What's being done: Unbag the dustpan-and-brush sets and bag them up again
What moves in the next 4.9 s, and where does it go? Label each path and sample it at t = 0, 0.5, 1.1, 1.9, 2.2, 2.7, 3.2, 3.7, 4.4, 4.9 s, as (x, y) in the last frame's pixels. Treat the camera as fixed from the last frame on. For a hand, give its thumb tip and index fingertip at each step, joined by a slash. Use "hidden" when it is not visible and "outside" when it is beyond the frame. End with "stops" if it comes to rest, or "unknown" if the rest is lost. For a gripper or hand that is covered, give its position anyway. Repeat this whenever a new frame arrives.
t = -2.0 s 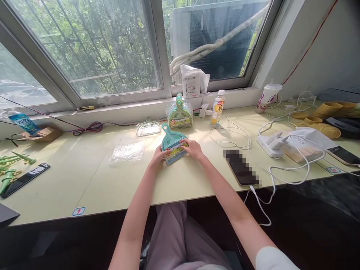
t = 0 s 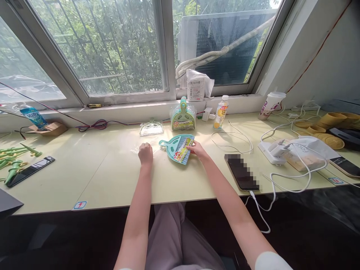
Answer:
teal dustpan-and-brush set: (179, 148) (175, 144) (175, 140) (177, 137) (180, 136) (180, 134) (179, 138) (180, 137) (181, 139) (175, 137)
teal set's colorful label card: (183, 150) (179, 148) (179, 146) (180, 144) (183, 142) (183, 142) (182, 144) (183, 143) (182, 147) (179, 142)
teal set's clear plastic bag: (141, 149) (150, 131) (154, 123) (175, 126) (179, 127) (178, 125) (177, 129) (179, 130) (180, 134) (174, 133)
left hand: (149, 146)/(152, 146) (157, 145)/(160, 143) (161, 142)/(149, 135) (172, 143)/(173, 140) (178, 147)/(178, 142) (173, 143)/(175, 139) (177, 147)/(176, 140) (179, 151)/(176, 142) (177, 151)/(176, 143) (178, 152)/(182, 149)
right hand: (184, 147)/(187, 143) (182, 144)/(184, 142) (181, 143)/(183, 141) (183, 141)/(186, 141) (186, 139)/(188, 140) (186, 140)/(188, 139) (184, 141)/(189, 138) (186, 140)/(189, 139) (192, 137)/(190, 140) (183, 142)/(184, 139)

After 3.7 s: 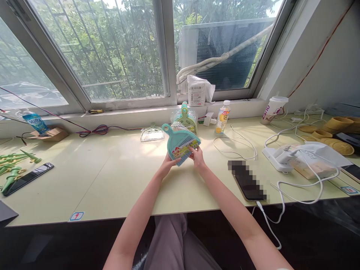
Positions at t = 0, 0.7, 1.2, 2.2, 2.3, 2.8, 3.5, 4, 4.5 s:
teal dustpan-and-brush set: (182, 143) (183, 145) (177, 143) (170, 144) (172, 145) (177, 145) (186, 139) (182, 138) (184, 132)
teal set's colorful label card: (184, 149) (184, 153) (181, 149) (172, 149) (173, 150) (178, 151) (185, 145) (182, 147) (183, 141)
teal set's clear plastic bag: (182, 138) (183, 142) (177, 141) (170, 143) (172, 144) (177, 145) (186, 139) (182, 138) (184, 132)
left hand: (181, 158)/(178, 148) (179, 158)/(178, 149) (180, 159)/(184, 155) (163, 152)/(165, 149) (164, 153)/(166, 150) (170, 156)/(171, 154) (180, 160)/(176, 146) (170, 151)/(161, 142) (173, 142)/(172, 143)
right hand: (188, 147)/(191, 145) (194, 143)/(192, 146) (185, 148)/(186, 146) (190, 149)/(185, 142) (188, 148)/(184, 146) (188, 146)/(188, 147) (195, 145)/(197, 143) (192, 146)/(194, 143) (196, 142)/(195, 138)

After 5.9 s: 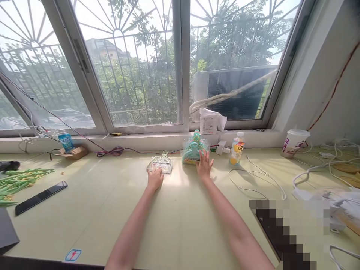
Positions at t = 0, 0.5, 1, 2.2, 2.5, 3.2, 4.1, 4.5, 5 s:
lime green dustpan: (160, 165) (157, 182) (166, 186) (193, 180) (192, 184) (194, 193) (203, 181) (192, 182) (192, 189)
lime green brush with gray bristles: (160, 163) (158, 179) (165, 182) (191, 178) (190, 181) (191, 190) (200, 178) (189, 179) (189, 188)
green set's colorful label card: (161, 169) (156, 188) (162, 191) (191, 185) (193, 188) (197, 193) (202, 182) (195, 183) (238, 186)
green set's clear plastic bag: (160, 165) (157, 182) (165, 185) (190, 180) (188, 187) hidden (150, 178) stops
left hand: (162, 174)/(164, 170) (147, 180)/(143, 173) (159, 184)/(159, 184) (180, 181)/(184, 178) (174, 177)/(178, 177) unknown
right hand: (197, 160)/(200, 151) (198, 160)/(201, 149) (175, 191)/(172, 190) (200, 179)/(203, 178) (199, 180)/(202, 177) (196, 185)/(199, 178) (209, 177)/(212, 176) (202, 177)/(202, 181) (240, 179)/(230, 176)

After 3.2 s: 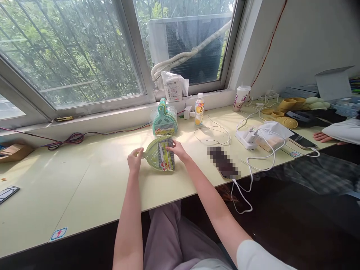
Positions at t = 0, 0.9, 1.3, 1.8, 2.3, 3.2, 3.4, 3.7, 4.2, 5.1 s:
lime green dustpan: (159, 154) (167, 143) (158, 146) (160, 153) (162, 152) (153, 158) (152, 162) (152, 162) (161, 161) (168, 162)
lime green brush with gray bristles: (160, 154) (168, 143) (159, 146) (160, 154) (163, 153) (177, 149) (183, 152) (183, 150) (183, 148) (166, 161)
green set's colorful label card: (166, 155) (171, 146) (164, 148) (199, 141) (201, 139) stops
right hand: (164, 148)/(166, 143) (175, 140)/(178, 139) (169, 142)/(170, 145) (199, 136)/(193, 136) unknown

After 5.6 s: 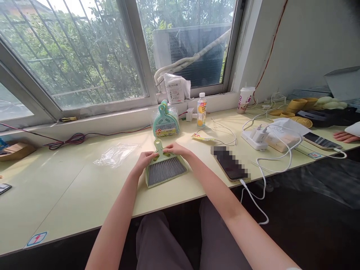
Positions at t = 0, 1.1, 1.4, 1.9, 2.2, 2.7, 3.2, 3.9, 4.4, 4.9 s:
lime green dustpan: (164, 167) (163, 152) (155, 149) (143, 147) (142, 147) (150, 144) (153, 143) (157, 143) (161, 145) (158, 151)
lime green brush with gray bristles: (164, 166) (163, 152) (156, 149) (145, 147) (144, 148) (151, 146) (153, 144) (157, 143) (161, 144) (158, 150)
green set's colorful label card: (203, 139) (203, 141) (187, 146) (180, 149) (176, 149) (161, 145) (159, 149) (162, 145) (165, 145) (163, 150)
green set's clear plastic bag: (115, 155) (115, 155) (115, 155) (115, 155) (115, 155) (115, 155) (115, 155) (115, 155) (124, 155) (125, 156)
left hand: (159, 153)/(160, 156) (157, 153)/(157, 149) (151, 151)/(149, 147) (142, 150)/(138, 148) (141, 151)/(137, 148) (151, 146)/(148, 143) (154, 150)/(148, 143) (139, 147)/(140, 144) (135, 160)/(139, 160) (137, 159)/(138, 158)
right hand: (162, 151)/(162, 153) (191, 141)/(193, 134) (179, 146)/(175, 147) (175, 149)/(174, 145) (173, 147)/(174, 147) (160, 144)/(160, 138) (158, 147)/(158, 141) (165, 145)/(165, 143) (167, 146)/(168, 144) (165, 151)/(164, 148)

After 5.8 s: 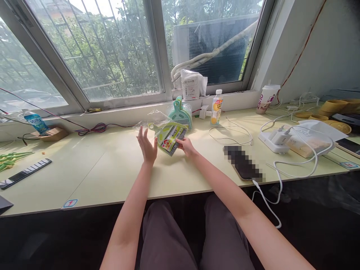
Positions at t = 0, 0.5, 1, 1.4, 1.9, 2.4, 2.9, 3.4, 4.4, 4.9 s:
lime green dustpan: (170, 137) (168, 135) (170, 131) (170, 131) (170, 130) (169, 131) (156, 136) (165, 138) (176, 132) (175, 129)
lime green brush with gray bristles: (170, 137) (168, 135) (170, 132) (171, 132) (170, 130) (170, 131) (156, 136) (165, 138) (176, 132) (175, 129)
green set's colorful label card: (173, 139) (172, 137) (174, 134) (175, 135) (174, 134) (173, 134) (159, 138) (167, 141) (176, 138) (176, 136)
green set's clear plastic bag: (153, 124) (163, 125) (168, 126) (170, 127) (170, 127) (169, 128) (156, 136) (165, 138) (177, 132) (176, 128)
left hand: (155, 138)/(147, 131) (162, 139)/(163, 136) (168, 141)/(172, 137) (170, 142)/(172, 138) (169, 140)/(173, 134) (169, 141)/(170, 136) (153, 143)/(152, 138) (159, 145)/(160, 142) (172, 149)/(159, 130) (165, 139)/(164, 140)
right hand: (175, 139)/(175, 138) (174, 138)/(174, 137) (175, 135)/(176, 134) (175, 135)/(177, 135) (176, 133)/(177, 133) (175, 134)/(176, 134) (182, 136)/(181, 125) (180, 134)/(179, 135) (188, 138)/(188, 133) (189, 136)/(189, 131)

